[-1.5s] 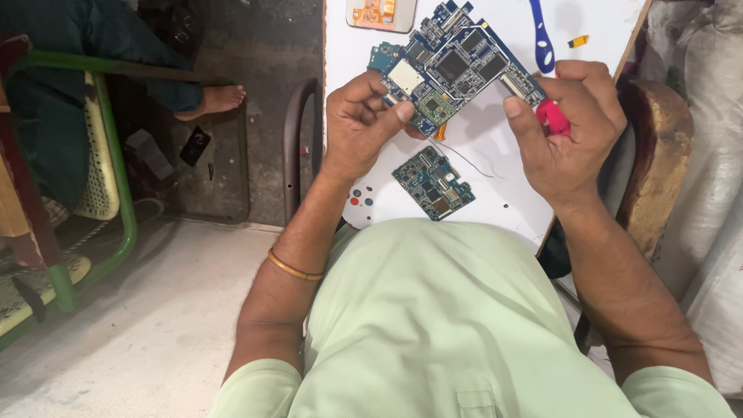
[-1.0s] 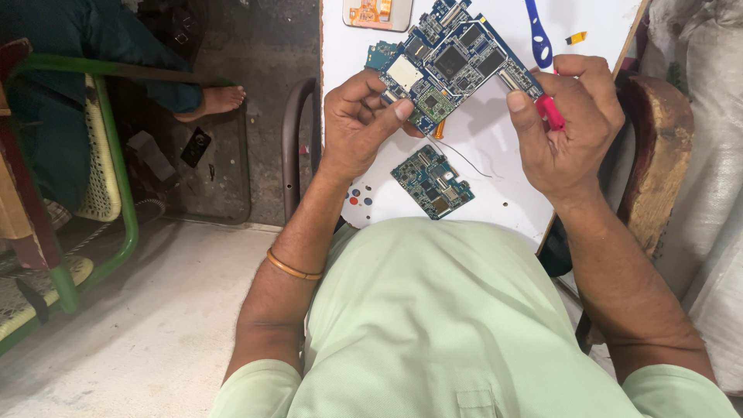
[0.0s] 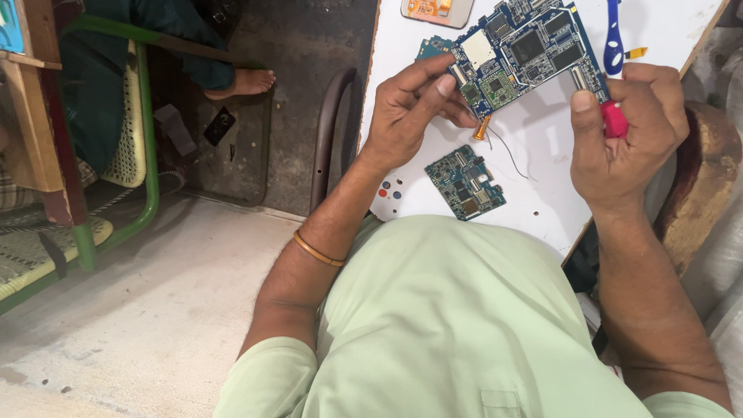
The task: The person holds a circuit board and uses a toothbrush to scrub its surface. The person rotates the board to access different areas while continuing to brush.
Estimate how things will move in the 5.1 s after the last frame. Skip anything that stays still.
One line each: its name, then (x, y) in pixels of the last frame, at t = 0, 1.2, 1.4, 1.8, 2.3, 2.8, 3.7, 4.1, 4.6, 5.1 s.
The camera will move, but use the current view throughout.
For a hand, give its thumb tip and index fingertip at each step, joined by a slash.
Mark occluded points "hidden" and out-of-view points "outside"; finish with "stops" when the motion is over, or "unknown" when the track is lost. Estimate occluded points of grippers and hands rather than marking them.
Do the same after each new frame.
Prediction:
large blue circuit board: (522, 53) (515, 56) (514, 57) (520, 55) (517, 58) (514, 59) (513, 89) (513, 87) (516, 87) (517, 91)
blue toothbrush with pink end: (613, 62) (595, 70) (593, 71) (598, 68) (596, 70) (587, 76) (558, 148) (553, 149) (556, 149) (548, 149)
left hand: (444, 84)/(462, 58) (445, 82)/(452, 59) (446, 81)/(452, 62) (445, 83)/(455, 58) (444, 88)/(452, 68) (446, 84)/(448, 87) (468, 83)/(461, 46) (462, 81)/(464, 54) (460, 83)/(466, 60) (515, 92)/(527, 57)
right hand: (572, 96)/(591, 97) (556, 104)/(580, 109) (556, 103)/(578, 112) (565, 104)/(584, 113) (563, 106)/(583, 112) (553, 111)/(577, 115) (517, 135)/(534, 148) (512, 132)/(532, 148) (520, 130)/(532, 149) (509, 136)/(524, 146)

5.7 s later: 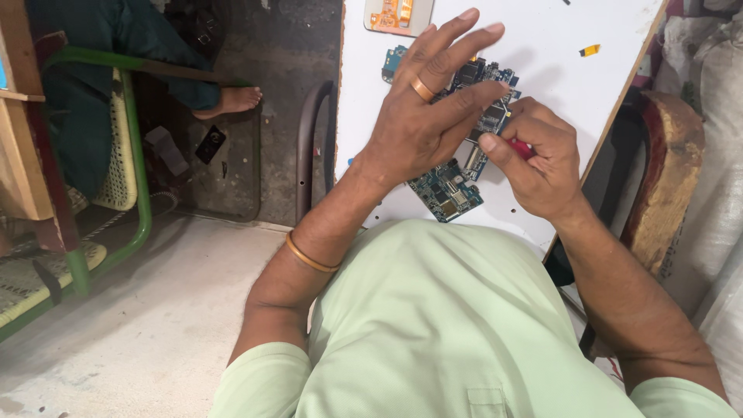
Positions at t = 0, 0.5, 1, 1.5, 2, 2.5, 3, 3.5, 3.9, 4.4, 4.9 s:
large blue circuit board: (488, 102) (482, 101) (476, 111) (470, 117) (477, 102) (457, 114) (458, 111) (508, 76) (503, 72) (473, 87) (456, 70)
blue toothbrush with pink end: (521, 147) (539, 164) (539, 170) (534, 163) (529, 155) (524, 148) (527, 142) (547, 155) (543, 151) (535, 129) (519, 130)
left hand: (489, 110)/(502, 99) (416, 79)/(430, 61) (416, 99)/(425, 77) (418, 107)/(415, 95) (402, 87)/(427, 80) (404, 104)/(415, 109) (404, 100)/(413, 103) outside (554, 323)/(598, 294) (417, 95)/(426, 86) (403, 101)/(409, 99)
right hand: (484, 141)/(497, 152) (521, 130)/(522, 149) (515, 137)/(519, 158) (509, 144)/(511, 154) (513, 132)/(516, 149) (487, 145)/(496, 154) (491, 137)/(499, 151) (541, 116)/(532, 132) (539, 114)/(526, 126) (506, 123)/(511, 142) (479, 127)/(495, 113)

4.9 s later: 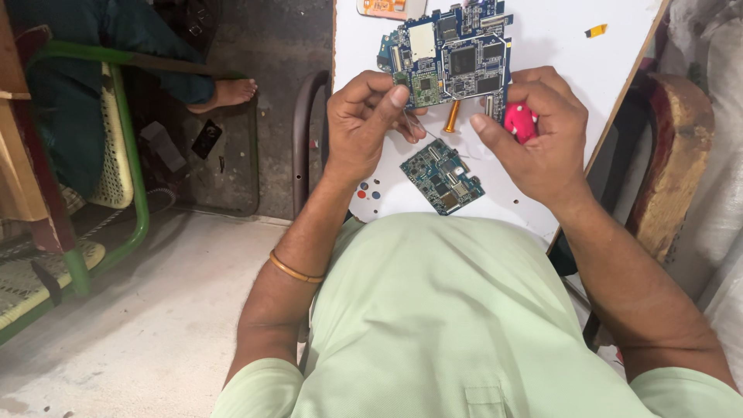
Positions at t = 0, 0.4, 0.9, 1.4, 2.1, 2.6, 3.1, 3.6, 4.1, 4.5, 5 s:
large blue circuit board: (453, 58) (453, 54) (447, 62) (440, 65) (441, 69) (454, 65) (474, 56) (495, 42) (512, 30) (499, 37) (498, 39)
blue toothbrush with pink end: (519, 120) (522, 113) (515, 117) (510, 119) (511, 123) (523, 115) outside (535, 132) (540, 131) (534, 133) (530, 134)
left hand: (398, 92)/(404, 90) (383, 84)/(404, 67) (381, 73)/(401, 55) (383, 75)/(396, 58) (384, 79)/(400, 68) (390, 82)/(407, 64) (415, 95)/(422, 77) (419, 107)/(424, 112) (423, 109)/(428, 112) (413, 97)/(428, 94) (429, 113)/(425, 97)
right hand: (477, 117)/(493, 103) (482, 113)/(489, 105) (476, 117)/(485, 106) (470, 119)/(479, 113) (468, 125)/(480, 117) (488, 114)/(495, 109) (517, 88)/(508, 117) (538, 81)/(522, 103) (554, 72)/(533, 97) (543, 77)/(525, 99) (538, 83)/(520, 105)

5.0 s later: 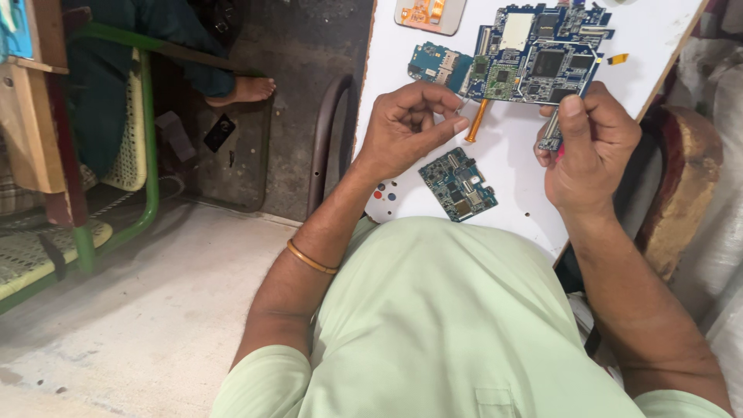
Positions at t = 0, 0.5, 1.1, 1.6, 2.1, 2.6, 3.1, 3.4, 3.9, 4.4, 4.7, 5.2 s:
large blue circuit board: (536, 58) (530, 62) (541, 57) (528, 63) (531, 62) (532, 63) (535, 61) (552, 54) (543, 57) (535, 59) (536, 60) (540, 56)
blue toothbrush with pink end: (560, 151) (576, 6) (563, 153) (572, 6) (577, 5) (582, 2) outside outside outside outside outside outside
left hand: (459, 124)/(457, 108) (462, 126)/(460, 120) (458, 126)/(456, 114) (454, 111)/(462, 113) (461, 124)/(458, 124) (459, 118)/(455, 123) (467, 123)/(467, 125) (472, 127)/(473, 124) (455, 107)/(466, 101) (460, 129)/(454, 127) (460, 135)/(452, 129) (463, 134)/(457, 134)
right hand: (573, 103)/(551, 123) (571, 103)/(548, 121) (578, 102)/(557, 122) (567, 106)/(546, 126) (570, 106)/(548, 127) (565, 108)/(547, 124) (567, 106)/(545, 122) (584, 92)/(558, 110) (573, 97)/(552, 117) (570, 106)/(552, 117) (568, 107)/(550, 118) (575, 103)/(554, 124)

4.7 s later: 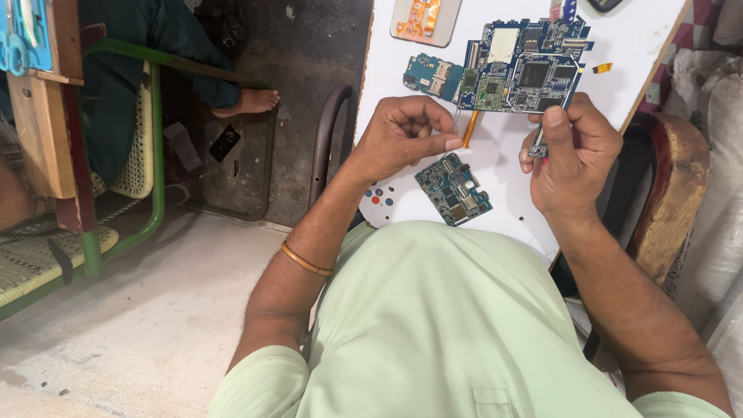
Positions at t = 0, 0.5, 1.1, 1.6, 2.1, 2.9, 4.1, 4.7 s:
large blue circuit board: (522, 70) (527, 66) (536, 60) (532, 63) (532, 63) (533, 64) (530, 66) (526, 68)
left hand: (453, 142)/(446, 136) (456, 141)/(450, 141) (455, 154)/(455, 126) (451, 136)/(446, 135) (449, 139)/(441, 137) (447, 134)/(440, 133) (421, 124)/(441, 125) (444, 121)/(450, 121)
right hand: (554, 114)/(538, 125) (561, 110)/(542, 130) (568, 105)/(546, 121) (565, 106)/(545, 128) (566, 108)/(546, 131) (566, 109)/(545, 130) (562, 113)/(543, 131) (560, 114)/(540, 132)

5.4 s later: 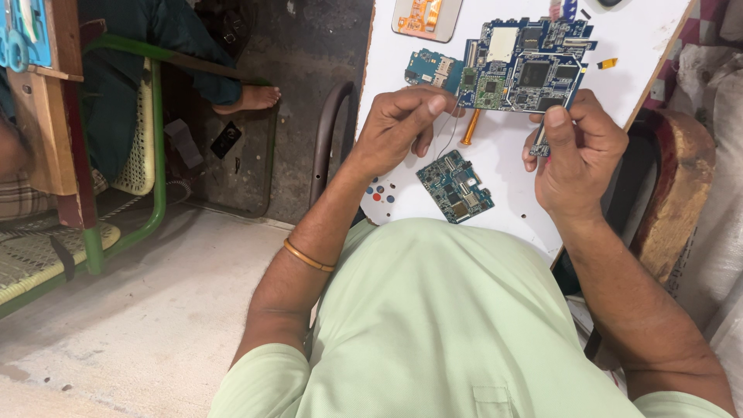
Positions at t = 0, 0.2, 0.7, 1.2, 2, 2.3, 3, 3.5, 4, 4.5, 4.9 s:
large blue circuit board: (522, 69) (516, 72) (526, 67) (537, 64) (525, 65) (517, 68) (519, 70) (521, 68) (522, 68) (533, 63) (543, 62)
blue toothbrush with pink end: (569, 10) (561, 13) (574, 10) (591, 10) (569, 8) (559, 12) (566, 12) (568, 11) (570, 12) (584, 9) (600, 7)
left hand: (438, 104)/(454, 113) (443, 111)/(455, 119) (454, 127)/(459, 127) (456, 130)/(457, 136) (432, 100)/(444, 115) (445, 113)/(454, 118) (453, 145)/(446, 132) (456, 147)/(452, 123) (454, 135)/(438, 134) (452, 126)/(453, 131) (455, 138)/(452, 143)
right hand: (557, 114)/(538, 129) (550, 116)/(533, 134) (557, 113)/(540, 131) (563, 109)/(543, 128) (557, 111)/(540, 126) (551, 113)/(534, 128) (552, 117)/(534, 125) (552, 116)/(535, 129) (554, 117)/(538, 126) (562, 112)/(543, 130) (573, 112)/(550, 131)

